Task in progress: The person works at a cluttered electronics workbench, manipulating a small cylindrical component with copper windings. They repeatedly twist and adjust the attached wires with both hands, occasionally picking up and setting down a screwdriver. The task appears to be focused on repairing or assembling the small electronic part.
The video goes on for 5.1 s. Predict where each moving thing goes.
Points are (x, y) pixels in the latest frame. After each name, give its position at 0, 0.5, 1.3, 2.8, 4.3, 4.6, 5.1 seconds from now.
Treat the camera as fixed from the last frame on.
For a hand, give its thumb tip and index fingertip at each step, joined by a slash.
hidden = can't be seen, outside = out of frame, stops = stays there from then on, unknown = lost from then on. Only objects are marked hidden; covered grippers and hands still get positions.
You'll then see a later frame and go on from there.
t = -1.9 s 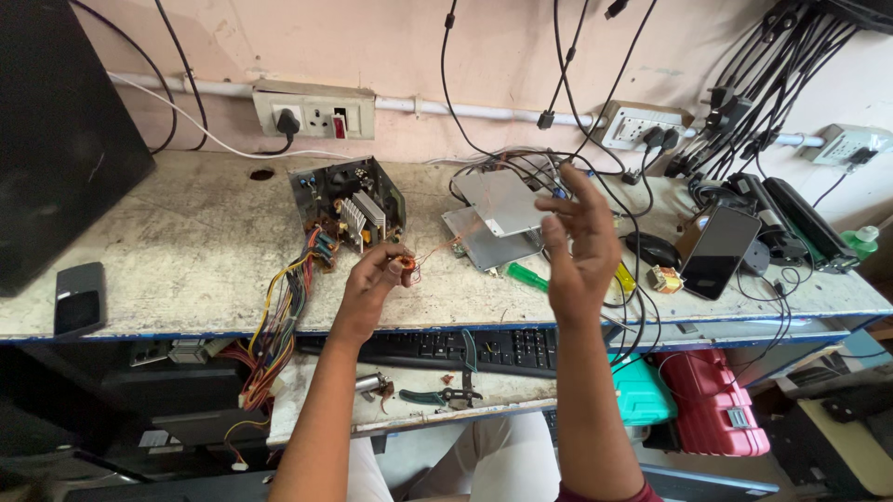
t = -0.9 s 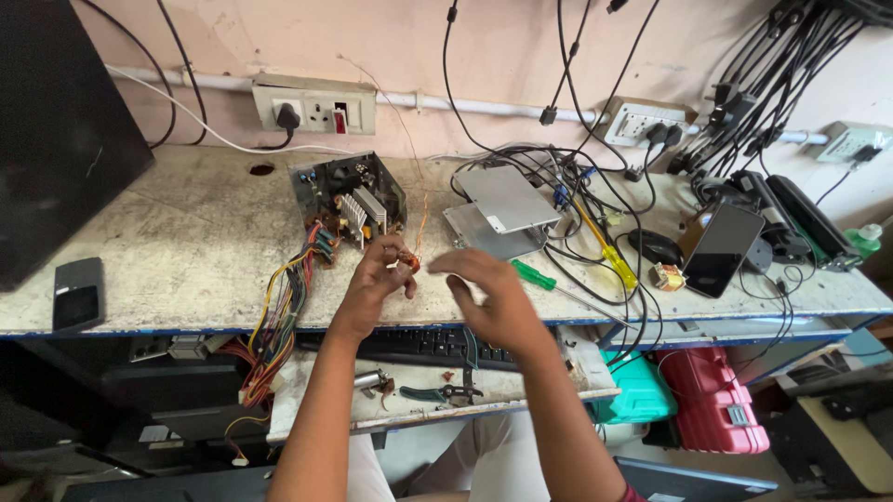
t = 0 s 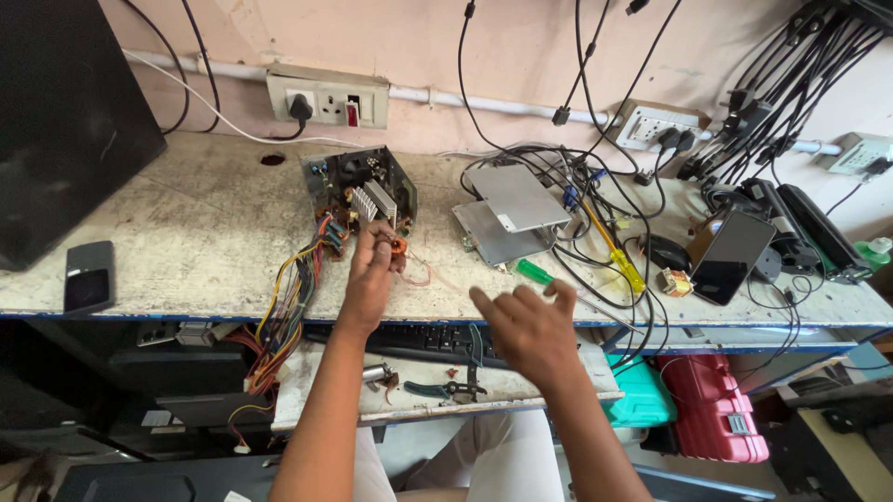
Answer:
left hand: (386, 241)/(393, 231) (402, 242)/(419, 238) (393, 237)/(401, 244) (398, 237)/(402, 240) (406, 243)/(409, 251) stops
right hand: (501, 316)/(474, 291) (529, 321)/(526, 314) (577, 330)/(574, 325) (420, 279)/(406, 248) (430, 278)/(429, 268) (464, 279)/(462, 273) (454, 315)/(458, 307)

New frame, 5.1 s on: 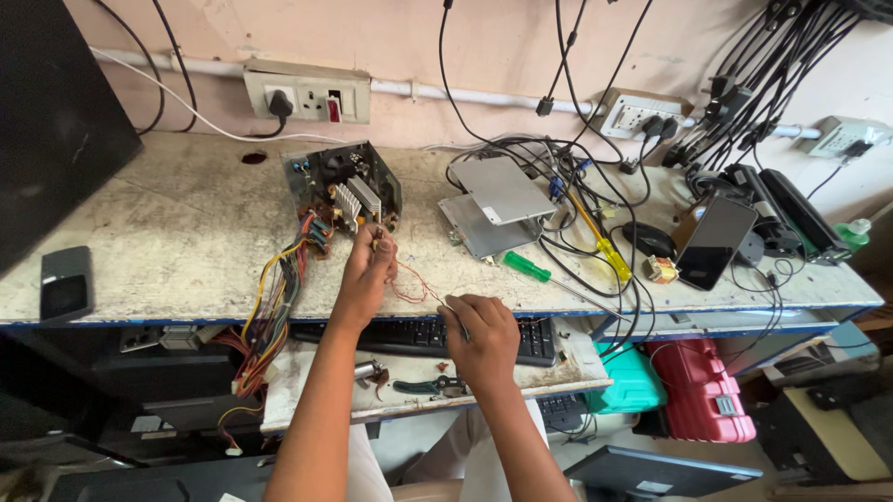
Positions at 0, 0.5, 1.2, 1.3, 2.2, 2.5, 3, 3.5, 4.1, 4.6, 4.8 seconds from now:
small toroidal coil with copper wire: (381, 244) (382, 243) (380, 240) (380, 243) (385, 243) (385, 242) (398, 248) (395, 250) (391, 246) (389, 238) (399, 241)
left hand: (385, 238)/(392, 244) (390, 239)/(394, 243) (390, 238)/(393, 241) (389, 239)/(392, 244) (401, 242)/(398, 244) (402, 241)/(396, 242) (411, 248)/(402, 247) (389, 245)/(401, 242) (386, 247)/(403, 235) (380, 239)/(398, 231) (396, 244)/(401, 228)
right hand: (443, 310)/(446, 302) (453, 278)/(455, 276) (448, 299)/(449, 289) (441, 306)/(444, 293) (475, 289)/(468, 275) (455, 272)/(477, 308) (476, 272)/(490, 301) (411, 280)/(411, 257) (403, 263)/(396, 268) (391, 258)/(390, 255) (414, 256)/(409, 245)

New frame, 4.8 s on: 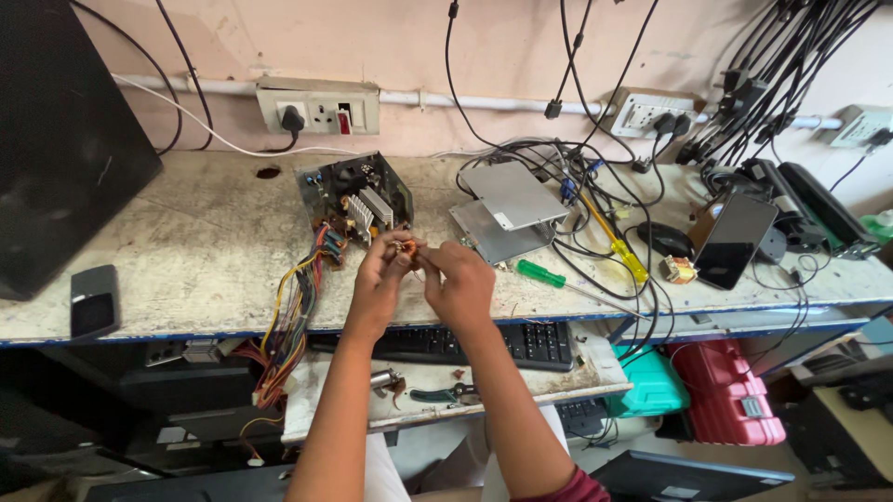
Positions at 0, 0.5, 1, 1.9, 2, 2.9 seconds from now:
left hand: (406, 251)/(410, 235) (425, 261)/(417, 239) (401, 261)/(414, 251) (429, 276)/(415, 235) (424, 268)/(416, 236) (414, 261)/(408, 248)
right hand: (424, 262)/(419, 251) (435, 263)/(427, 249) (442, 258)/(434, 248) (440, 261)/(432, 248) (439, 261)/(431, 247) (438, 270)/(427, 258)

